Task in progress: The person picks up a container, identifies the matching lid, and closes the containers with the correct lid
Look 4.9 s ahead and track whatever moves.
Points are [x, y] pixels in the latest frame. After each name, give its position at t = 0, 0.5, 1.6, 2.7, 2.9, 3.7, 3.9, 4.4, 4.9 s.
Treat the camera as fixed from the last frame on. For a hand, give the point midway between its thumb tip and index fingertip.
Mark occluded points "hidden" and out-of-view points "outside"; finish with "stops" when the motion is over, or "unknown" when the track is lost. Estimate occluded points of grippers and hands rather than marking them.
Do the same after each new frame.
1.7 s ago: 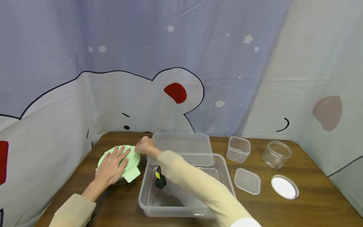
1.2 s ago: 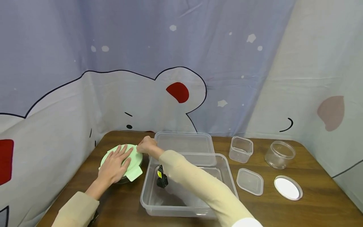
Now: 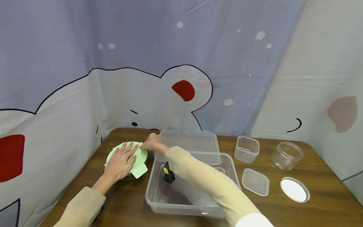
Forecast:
right hand: [143, 147] [144, 146] [144, 145] [143, 150] [140, 154] [139, 157] [137, 160] stops

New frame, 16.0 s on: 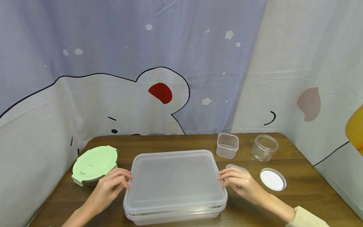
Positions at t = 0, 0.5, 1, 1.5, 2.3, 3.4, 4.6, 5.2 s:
large clear rectangular container: [175, 192] [175, 192] [175, 192] [175, 192] [176, 192] [178, 184] stops
left hand: [129, 185] [129, 186] [129, 189] [129, 188] [135, 169] [139, 163] [147, 160] [165, 179]
right hand: [223, 184] [223, 185] [223, 186] [223, 188] [216, 170] [214, 164] [214, 151] [195, 147]

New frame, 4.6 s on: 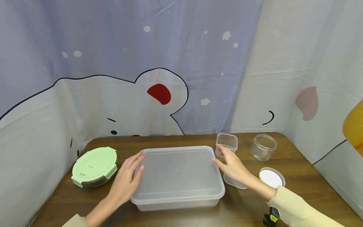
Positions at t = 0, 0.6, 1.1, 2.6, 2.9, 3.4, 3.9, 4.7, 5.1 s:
left hand: [146, 160] [164, 179] [165, 180] [165, 168] [162, 156] [161, 156] [162, 168] [168, 177] [173, 183]
right hand: [213, 151] [194, 147] [192, 148] [187, 162] [187, 175] stops

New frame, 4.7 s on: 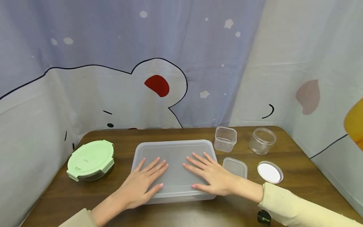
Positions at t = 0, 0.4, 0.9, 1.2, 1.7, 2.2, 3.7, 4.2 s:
large clear rectangular lid: [175, 166] [174, 167] [172, 165] [168, 160] [161, 148] [159, 147] [156, 144] [156, 144]
large clear rectangular container: [175, 177] [174, 177] [171, 176] [168, 171] [161, 159] [159, 158] [157, 154] [157, 154]
left hand: [167, 172] [171, 178] [170, 177] [166, 172] [160, 162] [172, 162] [206, 145] [210, 150]
right hand: [187, 174] [186, 173] [188, 164] [194, 153] [196, 146] [195, 144] [225, 135] [224, 135]

